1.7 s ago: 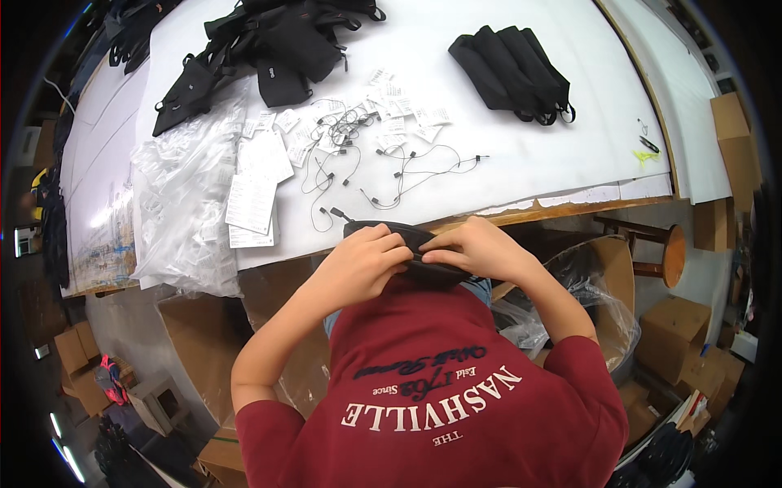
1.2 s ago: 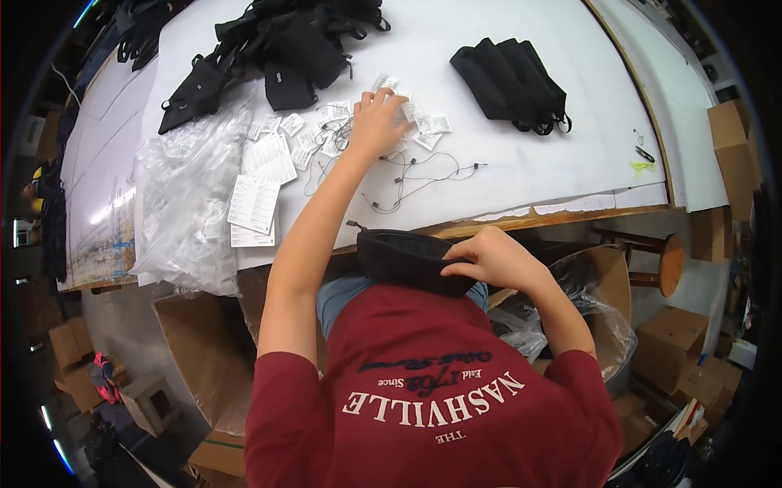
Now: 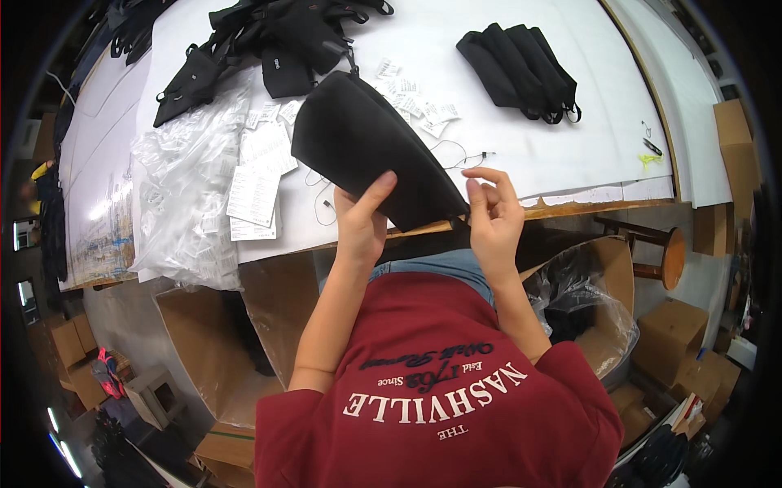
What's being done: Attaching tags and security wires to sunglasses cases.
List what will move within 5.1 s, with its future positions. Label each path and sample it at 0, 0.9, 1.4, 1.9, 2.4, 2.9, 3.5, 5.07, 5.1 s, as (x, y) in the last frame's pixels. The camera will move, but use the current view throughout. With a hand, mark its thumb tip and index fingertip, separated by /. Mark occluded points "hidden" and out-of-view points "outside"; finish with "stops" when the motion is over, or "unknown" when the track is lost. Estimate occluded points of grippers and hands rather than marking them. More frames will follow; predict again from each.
black zippered sunglasses case: (369, 146) (396, 185) (364, 168) (406, 188) (588, 39) (567, 60) (570, 70) stops
folded black and white hang tag: (253, 195) (253, 195) (253, 195) (253, 195) (253, 195) (251, 194) (251, 193) (402, 210) (402, 211)
black tag string with lock: hidden hidden hidden hidden hidden hidden (412, 171) (433, 193) (432, 194)
left hand: (390, 174)/(384, 151) (400, 190)/(405, 176) (351, 174)/(361, 158) (358, 174)/(355, 166) (228, 200)/(214, 186) (245, 207)/(223, 198) (249, 198)/(223, 193) (414, 217)/(396, 183) (417, 219)/(397, 183)
right hand: (471, 182)/(466, 178) (442, 191)/(443, 182) (412, 236)/(420, 196) (458, 183)/(453, 168) (615, 72)/(612, 70) (571, 86)/(585, 86) (431, 157)/(437, 153) (436, 201)/(438, 194) (436, 202)/(437, 195)

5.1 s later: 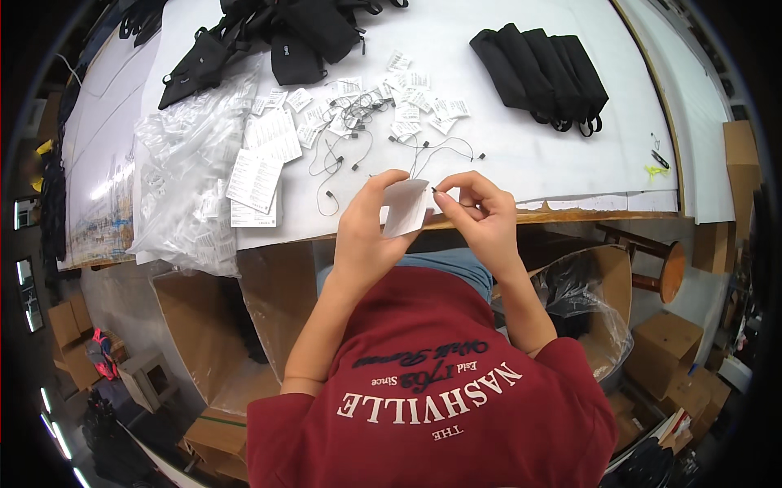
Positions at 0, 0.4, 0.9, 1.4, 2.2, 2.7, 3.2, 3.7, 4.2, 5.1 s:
black zippered sunglasses case: (325, 27) (325, 27) (325, 27) (325, 27) (325, 27) (325, 27) (325, 27) (325, 27) (318, 18) (357, 150)
folded black and white hang tag: (404, 206) (409, 212) (400, 219) (402, 220) (405, 232) (415, 215) (412, 214) (413, 239) (415, 194) (437, 211)
black tag string with lock: (435, 190) (432, 197) (425, 206) (423, 204) (422, 211) (441, 201) (436, 199) (424, 216) (429, 205) (436, 188)
left hand: (419, 215)/(401, 178) (416, 212)/(405, 184) (411, 207)/(401, 195) (403, 207)/(394, 195) (411, 215)/(408, 211) (444, 248)/(406, 187) (410, 217)/(414, 199) (409, 215)/(414, 214) (379, 53)/(322, 33) (331, 149)/(333, 139)
right hand: (439, 199)/(441, 192) (436, 201)/(435, 191) (432, 215)/(429, 201) (431, 212)/(427, 200) (432, 214)/(425, 204) (442, 207)/(442, 197) (440, 205)/(443, 197) (430, 222)/(430, 211) (429, 195)/(431, 195) (445, 202)/(446, 202)

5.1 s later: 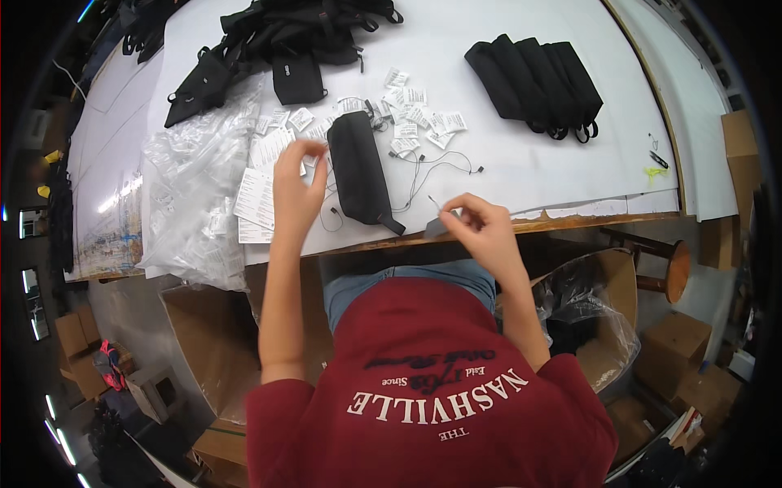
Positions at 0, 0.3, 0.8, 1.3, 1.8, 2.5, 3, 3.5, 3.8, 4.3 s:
black zippered sunglasses case: (359, 168) (361, 171) (346, 177) (335, 197) (335, 197) (335, 197) (335, 197) (364, 191) (362, 192) (358, 164)
folded black and white hang tag: (437, 227) (412, 229) (401, 231) (388, 235) (391, 232) (387, 232) (405, 217) (444, 210) (432, 203) (444, 187)
black tag string with lock: (436, 204) (403, 200) (374, 229) (375, 238) (396, 237) (392, 241) (411, 230) (466, 214) (459, 210) (453, 161)
left hand: (334, 168)/(336, 158) (395, 235)/(382, 244) (375, 238)/(371, 231) (329, 240)/(329, 234) (382, 247)/(380, 243) (383, 251)/(379, 246) (390, 234)/(393, 225) (343, 195)/(347, 185) (340, 195)/(343, 183) (338, 166)/(340, 151)
right hand: (445, 217)/(446, 217) (415, 209)/(419, 206) (392, 235)/(389, 227) (409, 221)/(413, 217) (409, 231)/(410, 229) (396, 235)/(402, 236) (412, 229)/(412, 231) (468, 211)/(465, 213) (475, 205)/(473, 198) (492, 216)/(497, 196)

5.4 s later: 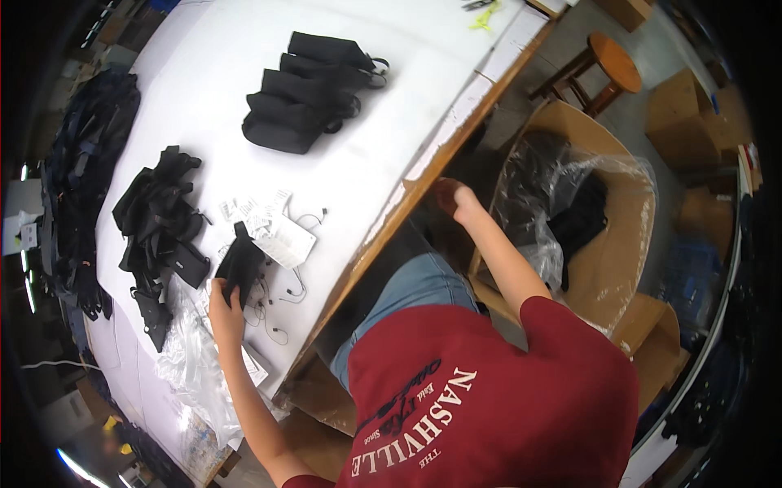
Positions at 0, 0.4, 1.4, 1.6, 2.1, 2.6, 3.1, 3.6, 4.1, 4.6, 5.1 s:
black zippered sunglasses case: (240, 268) (236, 278) (251, 356) (253, 349) (249, 357) (240, 344) (241, 329) (246, 329) (243, 345) (232, 359) (255, 365)
folded black and white hang tag: (288, 242) (288, 258) (257, 304) (256, 301) (246, 305) (235, 288) (250, 291) (262, 284) (257, 282) (303, 253) (323, 223)
black tag string with lock: hidden hidden hidden hidden hidden hidden hidden hidden hidden (292, 268) (311, 270)
smartphone: hidden hidden hidden hidden hidden hidden (515, 90) (458, 81) (418, 110) stops
left hand: (232, 288)/(224, 284) (236, 306)/(227, 305) (256, 371)/(251, 375) (260, 366)/(256, 370) (265, 371)/(263, 373) (258, 351)/(255, 352) (255, 341)/(251, 340) (263, 340)/(257, 339) (271, 352)/(260, 347) (277, 361)/(267, 355) (292, 370)/(284, 366)
right hand: (440, 182)/(436, 182) (404, 128)/(403, 121) (367, 196)/(365, 185) (373, 187)/(370, 173) (386, 168)/(381, 148) (487, 143)/(477, 144) (493, 113)/(542, 97) (462, 110)/(488, 73) (299, 249)/(289, 238) (297, 259)/(289, 250) (323, 233)/(329, 224)

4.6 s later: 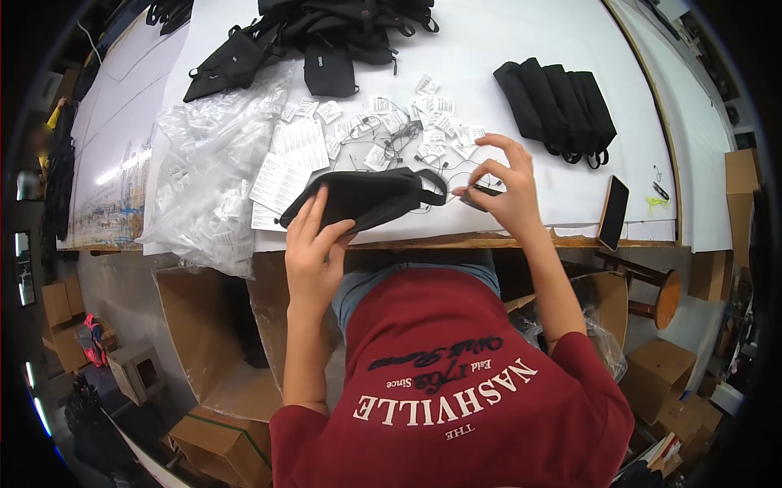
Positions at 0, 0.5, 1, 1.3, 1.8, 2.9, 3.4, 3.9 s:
black zippered sunglasses case: (360, 199) (351, 225) (402, 261) (407, 262) (428, 259) (439, 208) (388, 188) (438, 224)
folded black and white hang tag: (483, 193) (515, 194) (488, 161) (499, 151) hidden hidden hidden hidden
black tag string with lock: (457, 189) (462, 205) (473, 220) (484, 207) hidden hidden hidden hidden
left hand: (345, 236)/(347, 223) (338, 255)/(338, 245) (397, 293)/(391, 286) (396, 299)/(392, 290) (417, 278)/(424, 264) (427, 209)/(426, 189) (406, 204)/(391, 179) (447, 237)/(444, 216)
right hand: (469, 188)/(477, 179) (511, 200)/(514, 199) (498, 155)/(482, 170) (507, 146)/(494, 151) (439, 267)/(448, 257) (471, 235)/(470, 225) (454, 217)/(456, 217) (470, 166)/(471, 156)

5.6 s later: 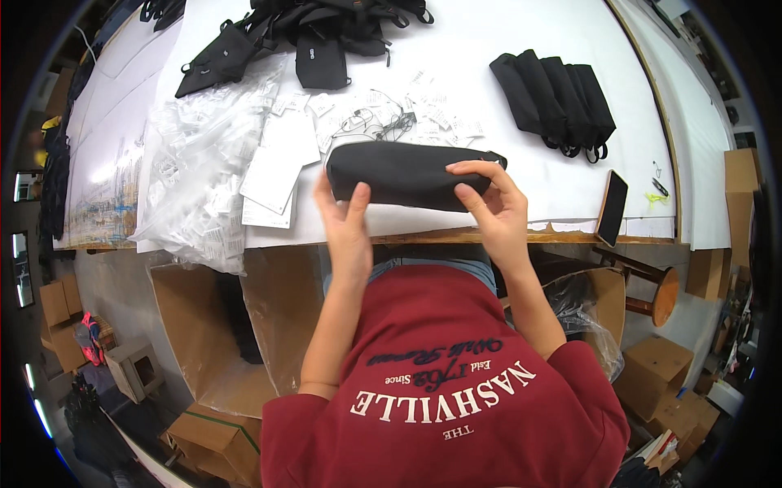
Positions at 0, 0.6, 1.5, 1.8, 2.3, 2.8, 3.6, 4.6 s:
black zippered sunglasses case: (409, 174) (534, 114) (611, 104) stops
folded black and white hang tag: (270, 178) (270, 178) (262, 170) (354, 130) (390, 90) (389, 88) (406, 197) (417, 230)
black tag string with lock: (410, 192) (410, 192) (410, 192) (402, 196) (392, 180) (503, 159) (441, 172) (438, 192)
left hand: (358, 185)/(348, 162) (312, 180)/(308, 162) (248, 172)/(242, 175) (277, 182)/(271, 177) (376, 92)/(353, 75) (392, 91)/(372, 77) (418, 193)/(420, 174) (427, 199)/(432, 199)
right hand: (455, 192)/(458, 170) (579, 132)/(579, 125) (475, 154)/(479, 149) (408, 186)/(414, 177) (398, 181)/(405, 179) (496, 130)/(497, 132) (442, 170)/(450, 167) (441, 203)/(445, 197)

